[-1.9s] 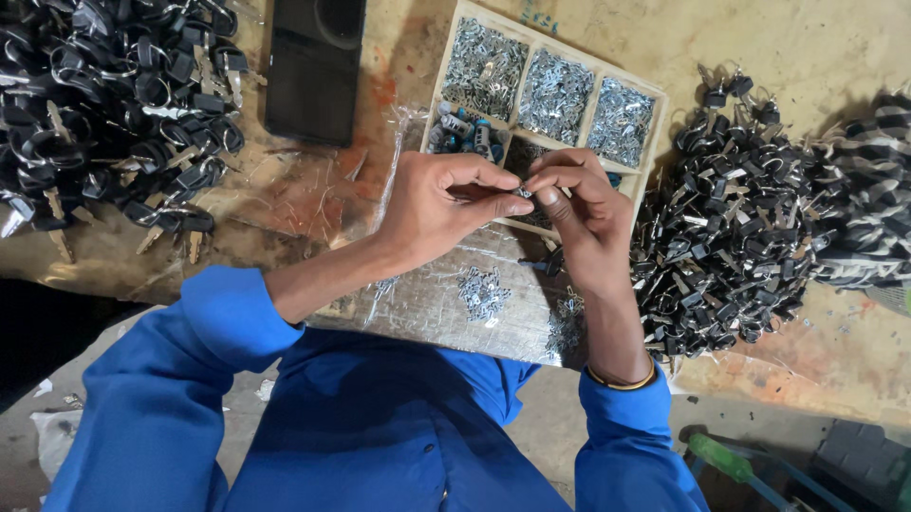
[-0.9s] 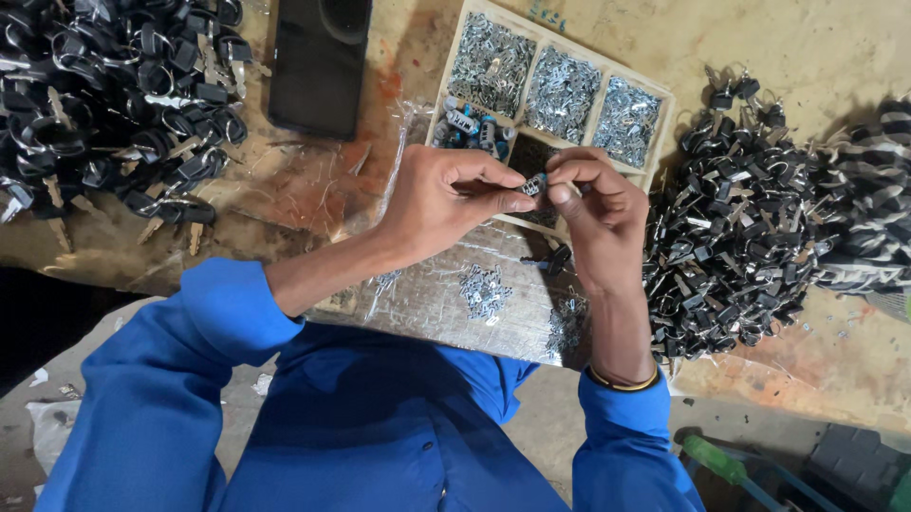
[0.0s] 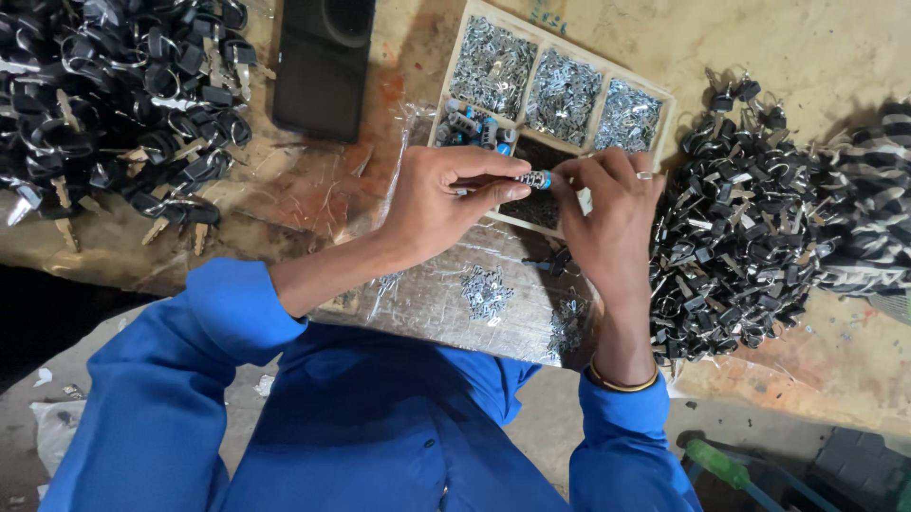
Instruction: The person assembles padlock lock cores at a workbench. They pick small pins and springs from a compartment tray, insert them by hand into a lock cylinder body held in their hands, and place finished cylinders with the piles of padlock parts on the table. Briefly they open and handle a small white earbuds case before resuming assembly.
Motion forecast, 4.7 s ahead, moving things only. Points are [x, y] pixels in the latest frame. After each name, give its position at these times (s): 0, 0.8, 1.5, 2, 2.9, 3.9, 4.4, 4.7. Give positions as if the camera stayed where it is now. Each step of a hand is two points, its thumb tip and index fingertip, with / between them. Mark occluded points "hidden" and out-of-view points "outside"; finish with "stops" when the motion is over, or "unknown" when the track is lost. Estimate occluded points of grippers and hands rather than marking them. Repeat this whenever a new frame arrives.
left hand: [517, 189]/[525, 167] [526, 201]/[523, 182] [522, 203]/[520, 187] [517, 202]/[515, 186] [523, 204]/[520, 190] stops
right hand: [558, 182]/[561, 176] [544, 184]/[538, 178] [541, 194]/[536, 184] [551, 191]/[546, 173] [547, 202]/[552, 188] [539, 199]/[541, 184] [553, 187]/[559, 180] [548, 196]/[551, 183]

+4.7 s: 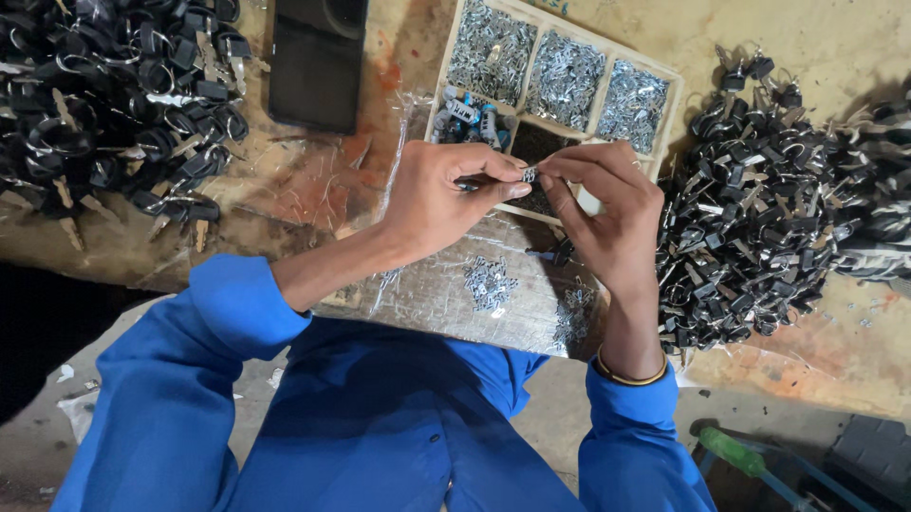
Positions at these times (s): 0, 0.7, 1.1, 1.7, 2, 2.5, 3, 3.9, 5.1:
lock cylinder with blue cap: [528, 174] [512, 224] [471, 377] [456, 405] [458, 389] [454, 395] [455, 399] [440, 387] [429, 396]
left hand: [521, 188]/[518, 172] [502, 232]/[493, 220] [450, 387]/[444, 374] [449, 415]/[450, 398] [447, 404]/[444, 387] [443, 404]/[443, 389] [443, 411]/[443, 395] [423, 400]/[427, 388] [422, 411]/[418, 398]
right hand: [546, 177]/[548, 163] [543, 320]/[544, 303] [505, 426]/[529, 396] [507, 415]/[537, 384] [499, 415]/[499, 414] [466, 407]/[489, 396] [470, 409]/[490, 400] [510, 418]/[504, 407] [439, 409]/[448, 403]

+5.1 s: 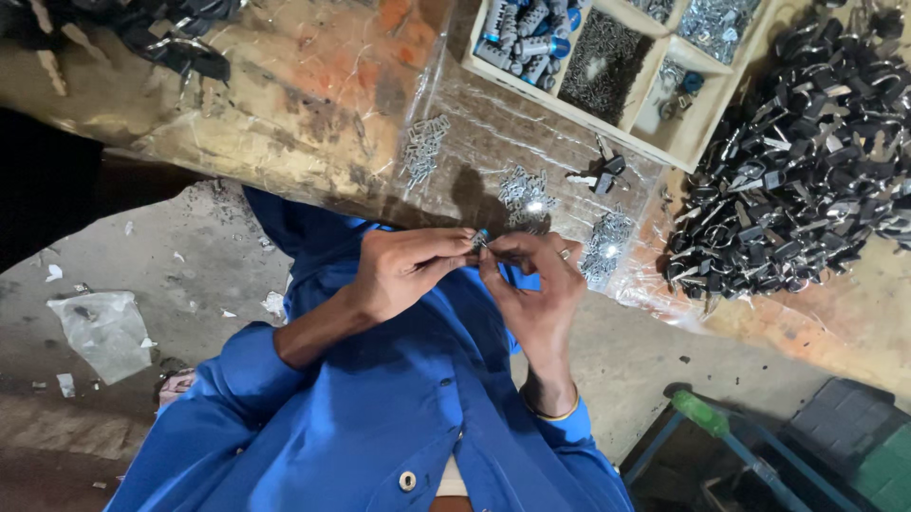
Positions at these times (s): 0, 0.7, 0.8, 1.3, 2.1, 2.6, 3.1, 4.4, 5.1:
lock cylinder with blue cap: [477, 240] [397, 202] [416, 213] [477, 236] [484, 240] [472, 246] [473, 273] [484, 254] [487, 259]
left hand: [465, 259]/[465, 241] [387, 226]/[380, 200] [406, 234]/[401, 211] [468, 255]/[465, 232] [470, 260]/[469, 238] [456, 263]/[457, 248] [461, 284]/[466, 268] [474, 270]/[470, 249] [473, 274]/[470, 255]
right hand: [486, 255]/[500, 245] [449, 257]/[444, 239] [456, 261]/[460, 254] [497, 252]/[507, 247] [492, 255]/[512, 246] [473, 259]/[476, 243] [479, 295]/[483, 274] [502, 271]/[505, 260] [548, 279]/[576, 265]

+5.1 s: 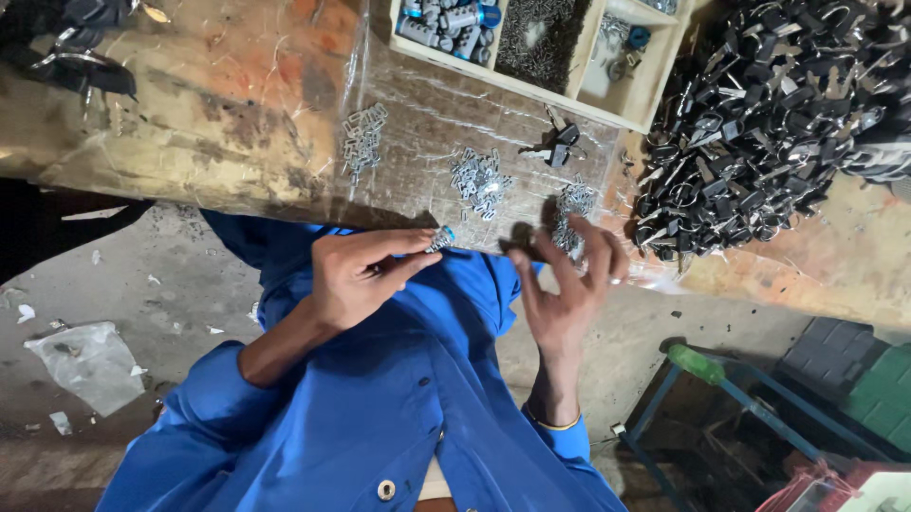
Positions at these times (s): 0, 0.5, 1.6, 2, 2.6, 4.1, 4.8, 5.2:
lock cylinder with blue cap: [440, 239] [423, 231] [386, 224] [306, 202] [375, 211] [432, 229] [436, 251] hidden
small bunch of black-headed keys: [559, 142] [559, 142] [559, 142] [559, 142] [559, 142] hidden [471, 251] hidden
left hand: [428, 257]/[421, 237] [412, 252]/[405, 235] [376, 242]/[371, 231] [299, 225]/[286, 208] [374, 236]/[355, 213] [430, 235]/[427, 214] [430, 265]/[425, 246] [346, 294]/[336, 276]
right hand: [509, 252]/[536, 234] [502, 269]/[502, 267] [391, 238]/[402, 230] [352, 233]/[343, 191] [393, 229]/[388, 213] [592, 187]/[608, 181] [449, 265]/[456, 246] [723, 171]/[705, 177]

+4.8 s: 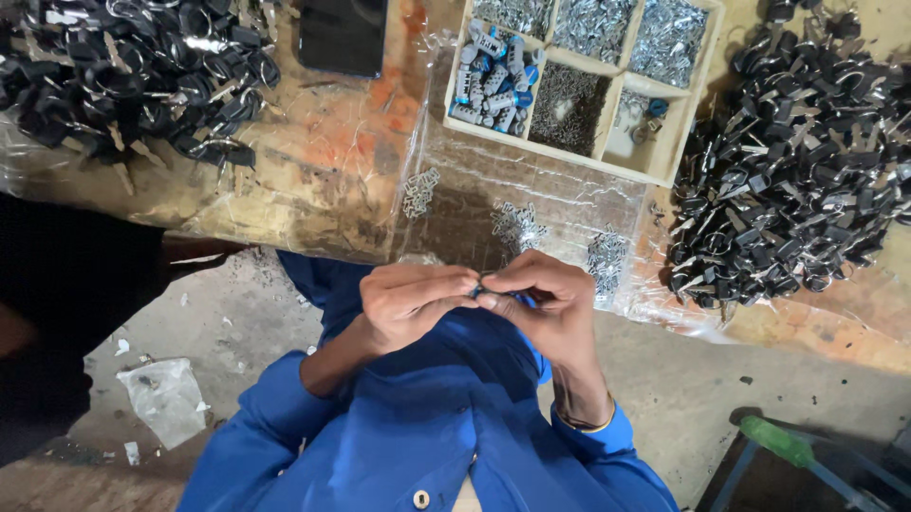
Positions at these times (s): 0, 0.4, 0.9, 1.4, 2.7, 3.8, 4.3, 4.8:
left hand: [469, 302]/[464, 284] [396, 330]/[389, 314] [314, 345]/[322, 348] [220, 265]/[235, 257] outside outside [279, 268]/[283, 258] [295, 311]/[295, 302]
right hand: [485, 303]/[491, 286] [725, 222]/[707, 227] [504, 342]/[509, 341] [381, 376]/[370, 361] [316, 358]/[301, 354] [283, 339]/[264, 335] unknown

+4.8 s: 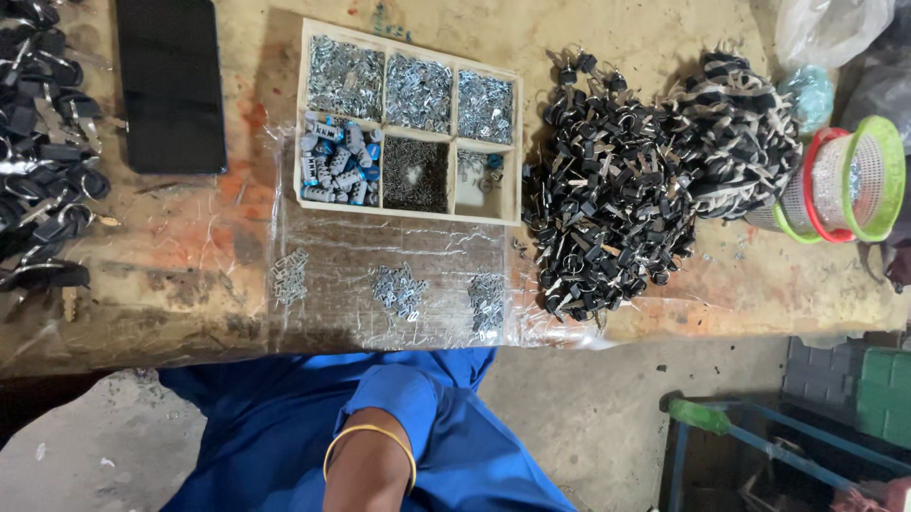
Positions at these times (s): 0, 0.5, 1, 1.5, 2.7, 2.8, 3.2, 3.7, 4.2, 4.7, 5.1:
white earbuds case: hidden [130, 398] [233, 270] [233, 279] [205, 263] [201, 258] [182, 242] [245, 121] [235, 73] [204, 43] [204, 43]
white earbud: hidden hidden [246, 288] [203, 324] hidden hidden hidden hidden hidden hidden hidden
left hand: [165, 444]/[166, 431] [101, 416]/[129, 381] [146, 295]/[184, 267] [152, 316]/[180, 285] [94, 279]/[136, 231] [93, 266]/[137, 227] [100, 241]/[79, 180] [229, 106]/[218, 87] [265, 99]/[265, 76] [277, 78]/[283, 70] [308, 147]/[292, 115]

